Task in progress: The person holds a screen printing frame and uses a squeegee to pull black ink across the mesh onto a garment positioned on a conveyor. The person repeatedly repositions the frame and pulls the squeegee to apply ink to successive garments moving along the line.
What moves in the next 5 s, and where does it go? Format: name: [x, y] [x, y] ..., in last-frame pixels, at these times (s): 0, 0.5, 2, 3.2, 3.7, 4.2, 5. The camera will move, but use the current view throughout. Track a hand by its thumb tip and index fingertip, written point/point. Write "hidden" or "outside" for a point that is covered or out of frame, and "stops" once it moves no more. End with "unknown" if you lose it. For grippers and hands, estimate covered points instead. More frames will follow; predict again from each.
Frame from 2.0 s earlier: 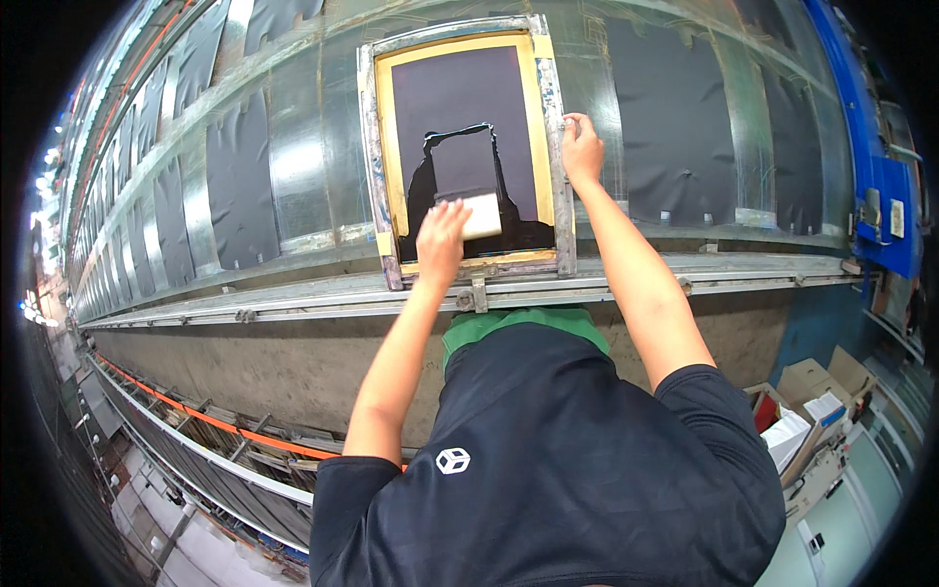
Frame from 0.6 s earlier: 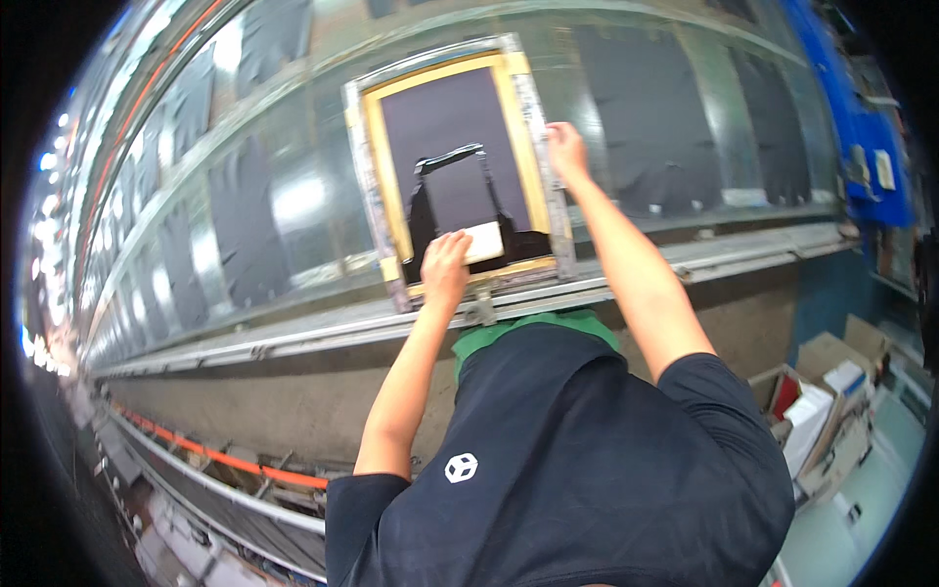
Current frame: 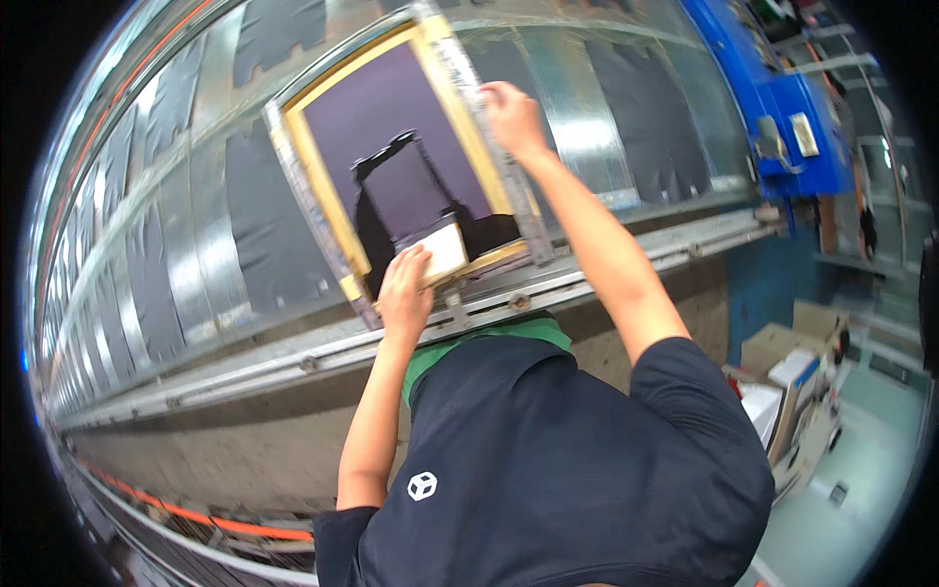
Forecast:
metal screen printing frame with yellow-taped mesh: [405, 167] [486, 156] [482, 160] [515, 140] [513, 138] [508, 143] [507, 149]
wooden-handled squeegee: [434, 254] [528, 234] [491, 173] [532, 227] [574, 211] [551, 228] [537, 181]
left hand: [423, 286]/[428, 253] [515, 255]/[523, 226] [475, 191]/[486, 170] [519, 260]/[529, 227] [565, 231]/[568, 204] [542, 255]/[547, 227] [521, 199]/[532, 174]
right hand: [489, 92]/[485, 88] [587, 119]/[582, 117] [568, 128]/[565, 128] [583, 87]/[577, 85] [604, 84]/[599, 82] [598, 96]/[592, 93] [590, 103]/[586, 104]

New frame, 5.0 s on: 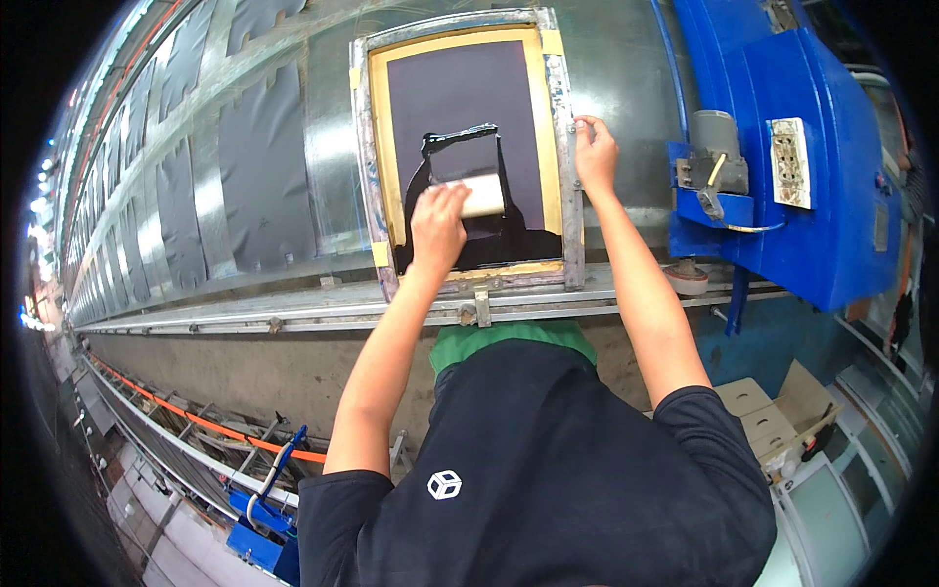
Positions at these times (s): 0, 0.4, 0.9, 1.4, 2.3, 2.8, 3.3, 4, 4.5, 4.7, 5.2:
metal screen printing frame with yellow-taped mesh: [465, 151] [469, 145] [468, 149] [487, 151] [279, 173] [208, 189] [159, 213] [147, 216] stops
wooden-handled squeegee: [472, 197] [465, 142] [477, 243] [483, 257] [266, 255] [189, 250] [150, 255] [143, 252] [142, 257] [149, 272] [143, 220]
left hand: [449, 212]/[467, 189] [443, 161]/[458, 142] [463, 257]/[477, 234] [471, 276]/[480, 258] [263, 269]/[263, 253] [193, 264]/[188, 250] [152, 265]/[148, 255] [141, 264]/[143, 257] [141, 267]/[139, 254] [148, 281]/[146, 270] [141, 228]/[140, 220]
right hand: [581, 120]/[580, 120] [581, 119]/[580, 119] [587, 110]/[587, 108] [599, 123]/[604, 116] [322, 138]/[333, 128] [213, 156]/[221, 148] [166, 187]/[170, 179] [157, 205]/[160, 201] [164, 198]/[167, 194] stops

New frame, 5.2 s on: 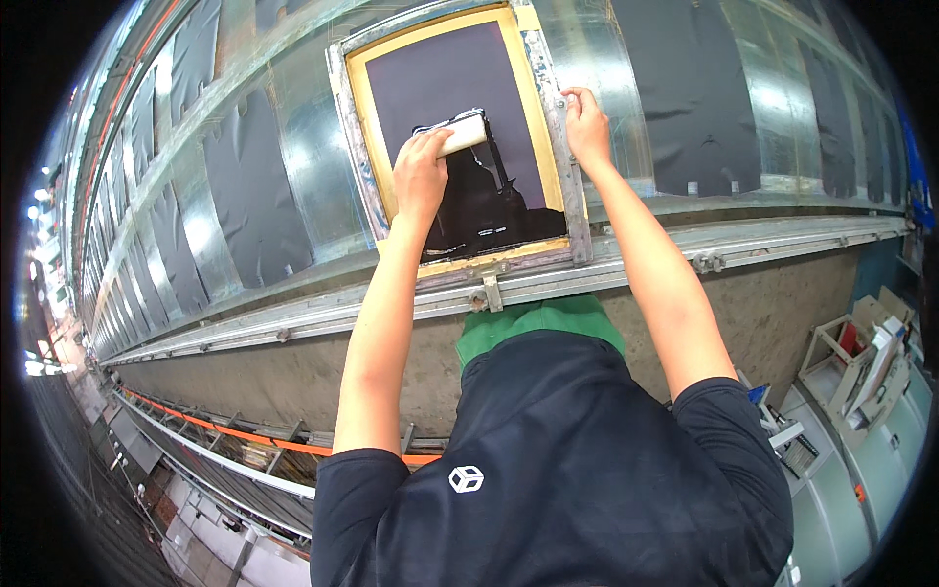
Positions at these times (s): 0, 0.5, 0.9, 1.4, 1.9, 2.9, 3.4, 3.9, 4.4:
metal screen printing frame with yellow-taped mesh: [456, 141] [459, 126] [463, 132] [402, 142] [281, 196] [291, 187] [293, 189] [305, 183] [221, 226]
wooden-handled squeegee: [456, 136] [464, 160] [473, 196] [420, 234] [303, 267] [294, 211] [287, 191] [311, 258] [242, 284]
left hand: [440, 158]/[450, 136] [445, 178]/[456, 158] [457, 208]/[469, 190] [410, 259]/[408, 232] [298, 280]/[294, 262] [285, 222]/[290, 209] [280, 207]/[283, 192] [304, 264]/[306, 251] [244, 298]/[237, 282]
right hand: [571, 96]/[566, 93] [574, 96]/[570, 93] [574, 93]/[570, 90] [507, 79]/[502, 76] [346, 150]/[343, 145] [361, 145]/[362, 140] [362, 143]/[364, 139] [371, 127]/[374, 125] [251, 183]/[255, 179]

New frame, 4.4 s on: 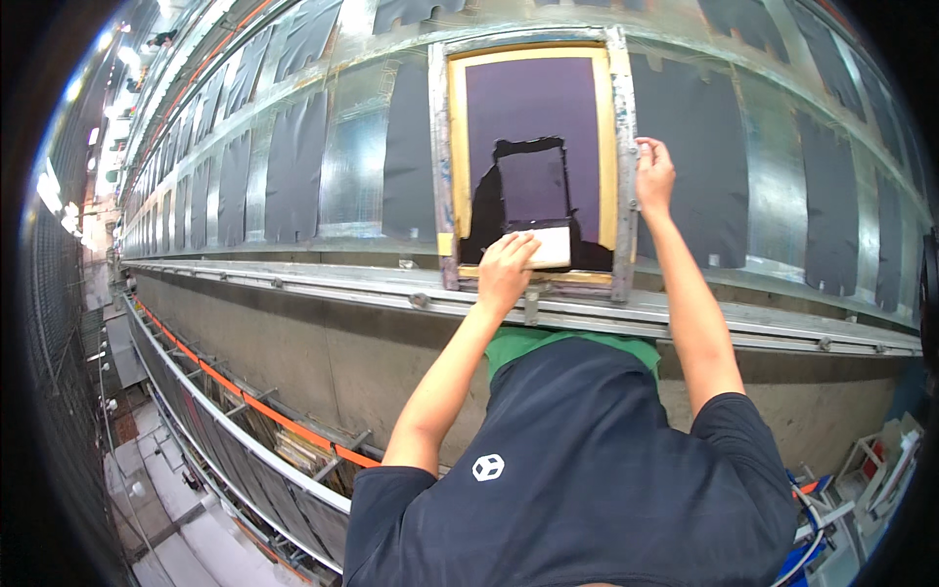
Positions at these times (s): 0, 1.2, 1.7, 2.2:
metal screen printing frame with yellow-taped mesh: [534, 158] [462, 166] stops
wooden-handled squeegee: [540, 247] [455, 192] [453, 161] [456, 240]
left hand: [525, 265]/[539, 240] [438, 204]/[452, 188] [440, 173]/[450, 160] [443, 250]/[454, 233]
right hand: [649, 144]/[642, 142] [560, 151]/[560, 151] [559, 150]/[559, 148] [563, 134]/[564, 133]

